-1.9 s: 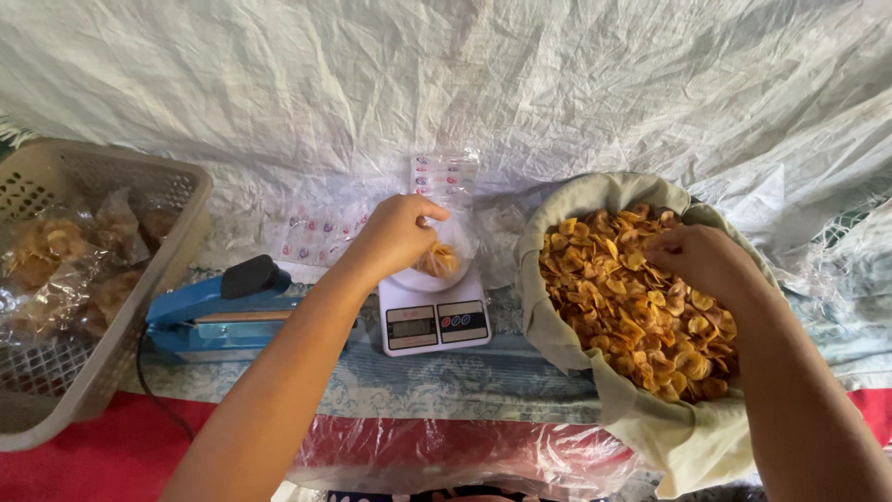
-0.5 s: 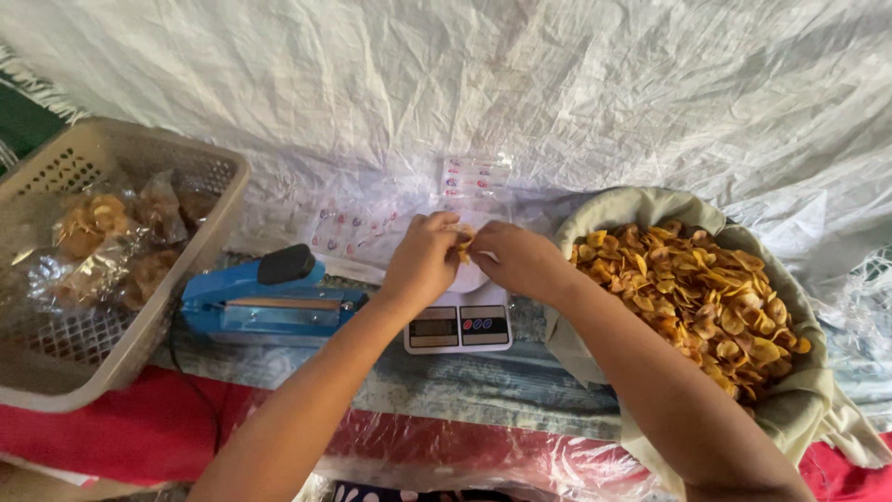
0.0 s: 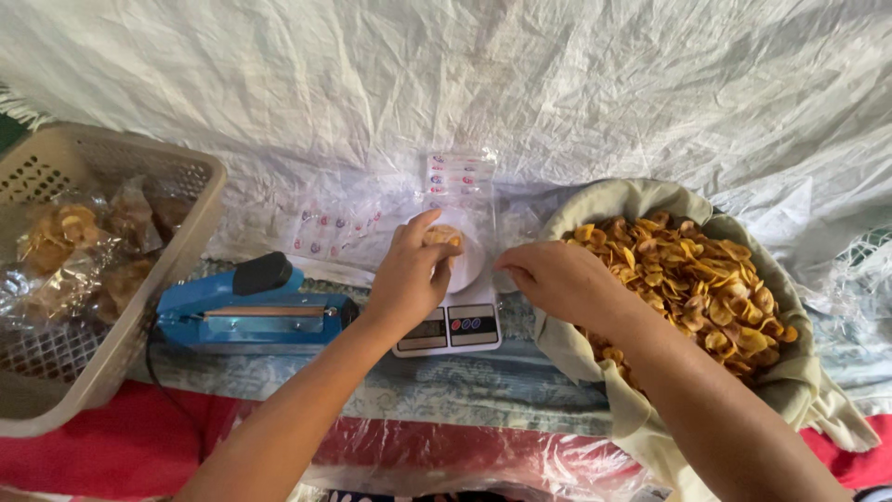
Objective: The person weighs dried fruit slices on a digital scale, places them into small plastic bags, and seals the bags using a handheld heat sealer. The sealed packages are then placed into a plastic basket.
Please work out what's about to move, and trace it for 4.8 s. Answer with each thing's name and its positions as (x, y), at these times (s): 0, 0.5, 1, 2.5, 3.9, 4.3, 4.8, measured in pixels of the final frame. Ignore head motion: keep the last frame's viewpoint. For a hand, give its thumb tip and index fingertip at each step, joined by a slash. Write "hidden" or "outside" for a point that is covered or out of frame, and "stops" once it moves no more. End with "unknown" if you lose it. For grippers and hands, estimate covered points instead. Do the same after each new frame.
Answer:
clear plastic bag of dried fruit slices: (443, 241) (451, 248) (465, 255) (469, 231) (449, 237) (450, 241) (459, 250)
left hand: (446, 263)/(458, 251) (430, 282)/(442, 272) (418, 254)/(424, 238) (438, 207)/(441, 209) (416, 216)/(426, 218) (426, 220)/(438, 222) (427, 227)/(437, 222)
right hand: (512, 271)/(500, 263) (500, 293)/(472, 270) (489, 248)/(513, 244) (495, 204)/(506, 168) (485, 224)/(487, 194) (472, 233)/(468, 228) (479, 221)/(471, 223)

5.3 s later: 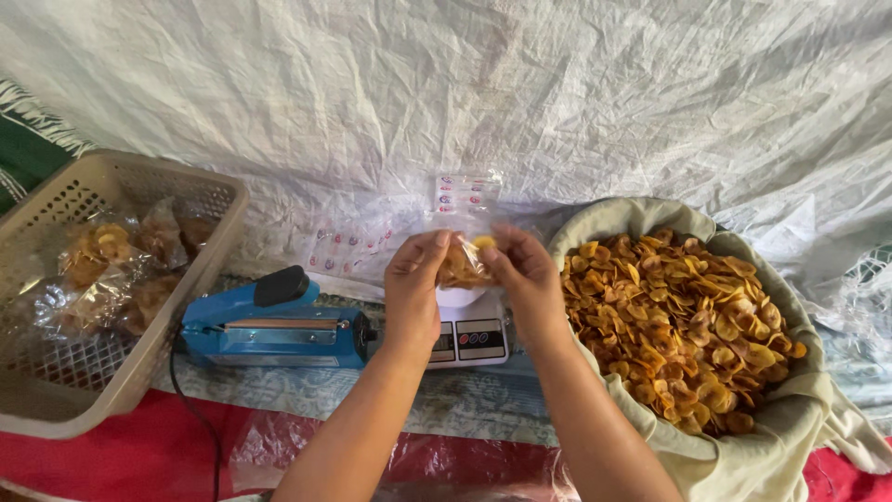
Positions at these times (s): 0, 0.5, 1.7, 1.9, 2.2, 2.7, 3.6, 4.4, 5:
clear plastic bag of dried fruit slices: (464, 259) (466, 269) (456, 275) (455, 270) (452, 261) (450, 246) (447, 265) (456, 273) (465, 281)
left hand: (438, 238)/(448, 240) (436, 241)/(444, 243) (426, 252)/(436, 253) (429, 247)/(437, 248) (422, 233)/(428, 237) (431, 245)/(429, 241) (422, 296)/(429, 270) (441, 271)/(438, 265) (427, 248)/(443, 248)
right hand: (491, 253)/(493, 231) (499, 245)/(487, 238) (497, 233)/(480, 228) (475, 233)/(461, 227) (474, 225)/(456, 221) (468, 245)/(467, 234) (515, 291)/(498, 257) (476, 268)/(474, 263) (490, 258)/(477, 261)

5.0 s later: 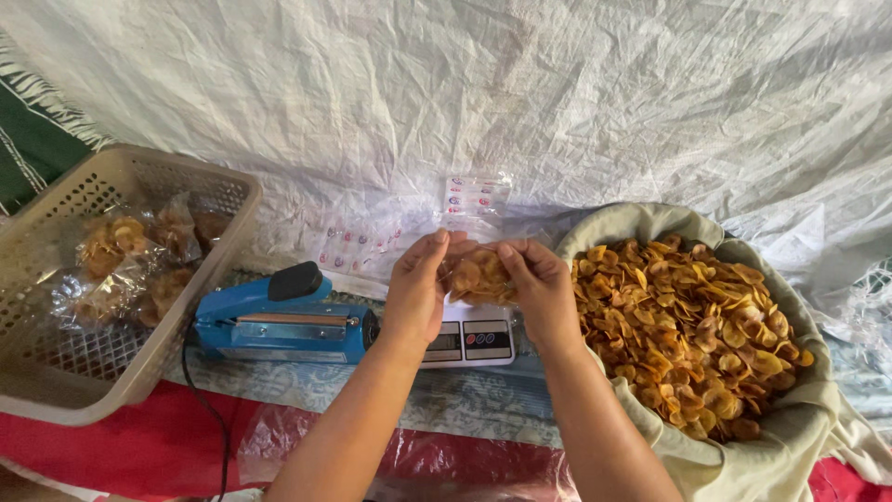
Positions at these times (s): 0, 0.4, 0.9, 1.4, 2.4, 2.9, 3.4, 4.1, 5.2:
clear plastic bag of dried fruit slices: (479, 272) (483, 273) (479, 273) (463, 271) (457, 280) (440, 283) (438, 257) (285, 324) (280, 317)
left hand: (443, 238)/(458, 239) (440, 236)/(453, 232) (444, 246)/(458, 242) (429, 238)/(443, 238) (425, 250)/(434, 250) (393, 252)/(412, 250) (377, 265)/(384, 250) (288, 333)/(279, 313) (305, 323)/(261, 307)
right hand: (505, 250)/(492, 253) (514, 241)/(497, 242) (506, 247)/(494, 239) (482, 244)/(471, 232) (481, 244)/(463, 243) (467, 244)/(447, 241) (446, 221)/(432, 222) (324, 327)/(293, 321) (295, 316)/(267, 298)

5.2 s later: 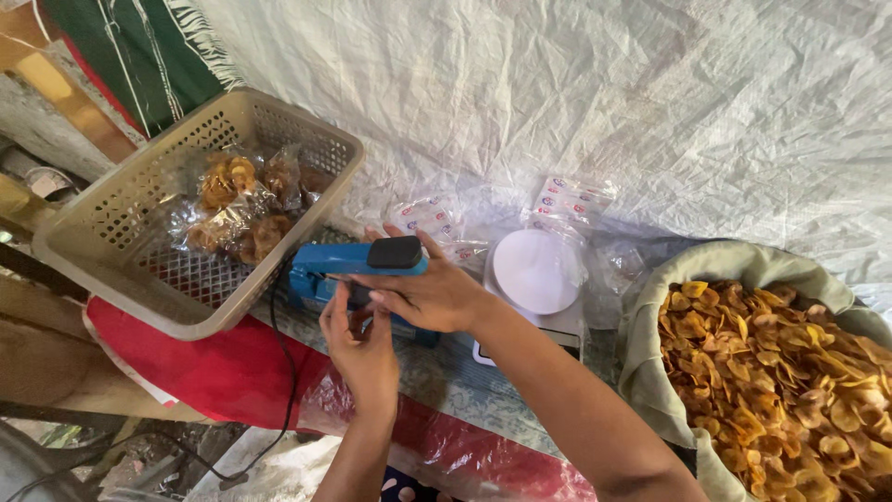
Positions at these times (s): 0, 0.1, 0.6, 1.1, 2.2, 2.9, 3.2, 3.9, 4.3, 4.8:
clear plastic bag of dried fruit slices: (362, 296) (363, 295) (366, 296) (367, 289) (377, 254) stops
left hand: (383, 306)/(345, 281) (382, 307)/(342, 280) (383, 312)/(340, 282) (389, 312)/(341, 278) (387, 312)/(337, 282) (384, 305)/(362, 293) (385, 307)/(353, 291) (388, 309)/(339, 285) stops
right hand: (378, 299)/(354, 274) (373, 302)/(349, 272) (395, 282)/(372, 248) (406, 313)/(379, 284) (419, 303)/(402, 276) (421, 304)/(406, 280) (420, 306)/(405, 282) (420, 303)/(405, 279) (413, 294)/(399, 269) (406, 294)/(386, 266)

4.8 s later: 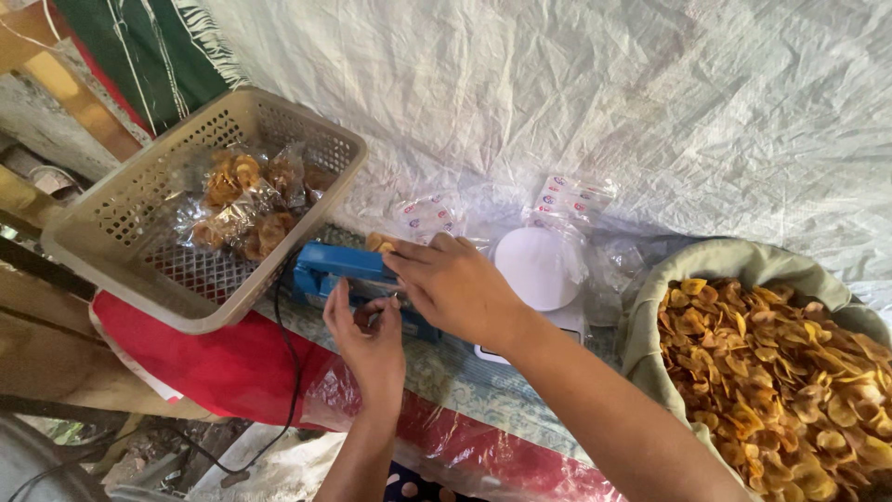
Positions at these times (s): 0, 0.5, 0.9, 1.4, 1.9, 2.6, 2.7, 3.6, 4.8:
clear plastic bag of dried fruit slices: (381, 247) (387, 249) (385, 249) (387, 251) (387, 252) (388, 251) (384, 250) (593, 232) (575, 251)
blue heat sealer: (360, 278) (359, 278) (358, 278) (359, 279) (359, 281) (362, 284) (362, 282) (388, 282) (388, 282)
left hand: (393, 302)/(346, 277) (394, 300)/(343, 277) (369, 302)/(353, 295) (376, 295)/(382, 305) (377, 294)/(381, 307) (379, 294)/(382, 303) (379, 292)/(382, 301) (561, 197)/(533, 159) (564, 224)/(574, 216)
right hand: (410, 289)/(391, 261) (418, 298)/(397, 268) (419, 301)/(399, 270) (416, 301)/(402, 272) (413, 301)/(402, 274) (416, 300)/(401, 273) (416, 293)/(398, 264) (601, 239)/(589, 213) (586, 251)/(573, 234)

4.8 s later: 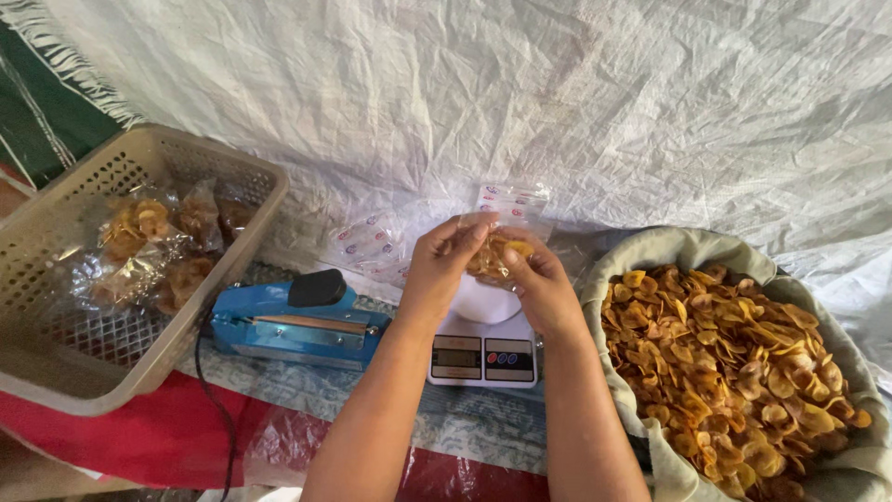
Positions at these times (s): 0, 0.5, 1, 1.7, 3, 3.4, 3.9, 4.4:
clear plastic bag of dried fruit slices: (498, 257) (334, 183) (180, 235) stops
empty clear plastic bag: hidden (519, 251) (516, 253) (588, 231) (599, 289) (601, 289) (585, 283) (611, 284)
left hand: (482, 231)/(493, 222) (314, 136)/(318, 137) (151, 136)/(112, 114) (533, 248)/(546, 238) (582, 287)/(593, 276) (590, 280)/(599, 269) (586, 303)/(600, 271) (615, 302)/(626, 266)
right hand: (512, 253)/(498, 238) (551, 222)/(535, 219) (515, 259)/(522, 264) (632, 239)/(618, 232) (637, 285)/(639, 275) (683, 297)/(684, 293) (615, 289)/(596, 269) (637, 287)/(640, 270)

